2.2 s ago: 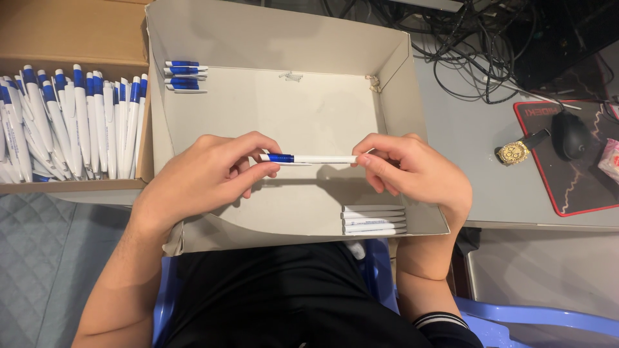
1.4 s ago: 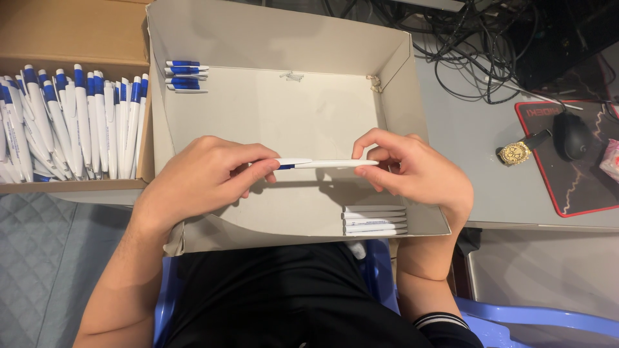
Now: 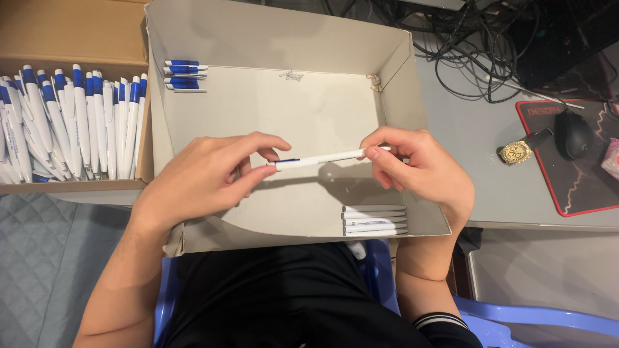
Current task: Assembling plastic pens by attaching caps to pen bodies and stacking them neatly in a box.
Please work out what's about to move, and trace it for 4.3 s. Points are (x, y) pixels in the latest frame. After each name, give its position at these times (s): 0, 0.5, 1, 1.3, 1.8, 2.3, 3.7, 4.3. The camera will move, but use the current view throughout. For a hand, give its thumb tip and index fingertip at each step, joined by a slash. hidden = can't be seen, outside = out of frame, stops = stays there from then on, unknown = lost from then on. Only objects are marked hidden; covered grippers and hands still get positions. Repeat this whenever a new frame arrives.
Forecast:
blue and white pen cap with clip: (286, 163) (282, 155) (280, 160) (282, 156) (282, 157) (282, 163) (255, 120) (367, 60)
thin white ink refill: hidden hidden hidden hidden hidden hidden (289, 154) (286, 168)
left hand: (270, 171)/(285, 152) (260, 154)/(285, 145) (257, 151)/(285, 145) (278, 182)/(287, 147) (272, 168)/(284, 150) (265, 157)/(285, 152) (245, 139)/(258, 122) (349, 62)/(345, 67)
right hand: (369, 153)/(367, 162) (363, 163)/(361, 162) (361, 167)/(361, 160) (366, 157)/(364, 166) (362, 161)/(361, 167) (362, 165)/(363, 162) (366, 159)/(362, 163) (363, 170)/(358, 169)

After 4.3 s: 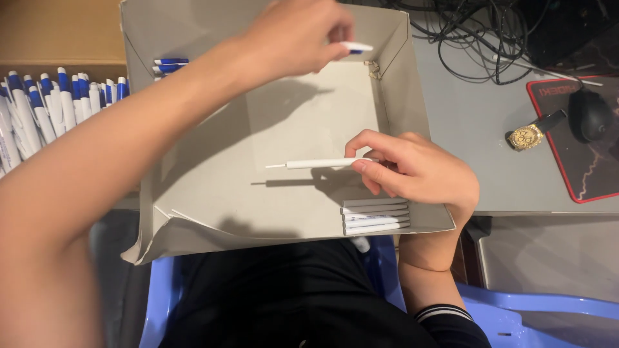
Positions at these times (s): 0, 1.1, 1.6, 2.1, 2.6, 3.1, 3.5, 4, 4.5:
white pen barrel: (329, 162) (328, 159) (328, 157) (328, 158) (330, 159) (337, 156) (335, 158) (339, 164) (343, 153)
blue and white pen cap with clip: (355, 48) hidden hidden (180, 53) (185, 59) (168, 59) stops
thin white ink refill: (277, 166) (275, 163) (276, 161) (276, 162) (277, 163) hidden hidden hidden (299, 149)
left hand: (340, 50)/(336, 55) (355, 30)/(358, 49) unknown
right hand: (357, 165)/(352, 164) (360, 162)/(353, 161) (359, 160)/(353, 160) (365, 156)/(349, 161) (359, 162)/(354, 163) (361, 159)/(356, 160) (366, 158)/(354, 162) (360, 164)/(340, 170) (364, 155)/(342, 160)

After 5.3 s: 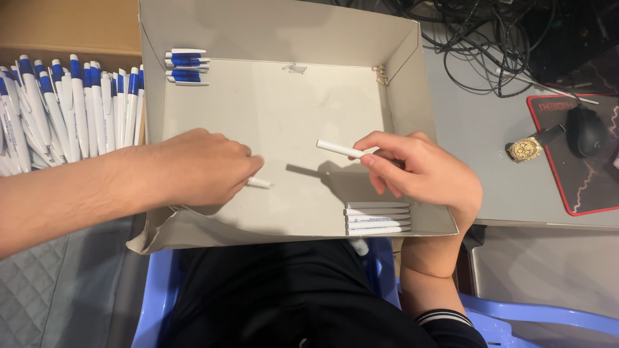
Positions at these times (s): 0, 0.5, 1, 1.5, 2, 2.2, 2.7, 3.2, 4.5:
white pen barrel: (351, 153) (349, 157) (349, 165) (351, 172) (351, 173) (351, 172) (351, 173) (351, 172) (365, 197)
left hand: (244, 173)/(238, 176) (213, 211)/(214, 219) (271, 193)/(276, 186) (307, 183)/(317, 183) (304, 184)/(311, 187) (304, 182)/(310, 187) (286, 94)/(279, 95) (289, 58)/(283, 59) (89, 73)/(61, 79)
right hand: (371, 156)/(351, 161) (370, 159)/(350, 166) (368, 164)/(349, 173) (363, 171)/(342, 173) (361, 172)/(340, 173) (362, 171)/(343, 171) (359, 176)/(351, 178) (359, 176)/(352, 175) (377, 196)/(381, 197)

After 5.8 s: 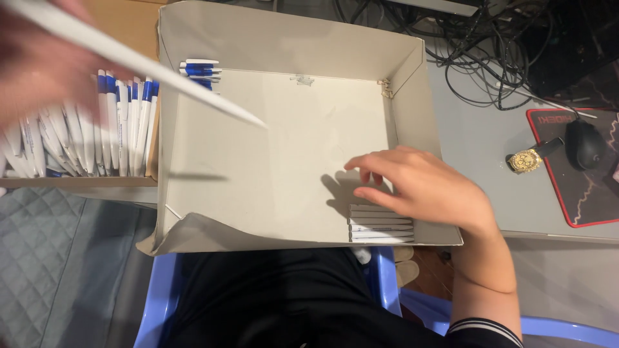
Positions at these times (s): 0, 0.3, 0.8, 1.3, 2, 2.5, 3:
white pen with blue cap: (126, 58) (303, 175) (320, 161) (319, 167) stops
left hand: (108, 115)/(114, 76) (267, 189)/(265, 180) (273, 173)/(283, 155) (279, 178)/(292, 163) (283, 187)/(297, 169) (285, 181)/(302, 158) (279, 173)/(301, 160)
right hand: (359, 195)/(352, 173) (357, 201)/(341, 161) (369, 170)/(362, 186) (372, 165)/(376, 195) (372, 168)/(382, 192) (368, 171)/(368, 186) (367, 170)/(359, 174)

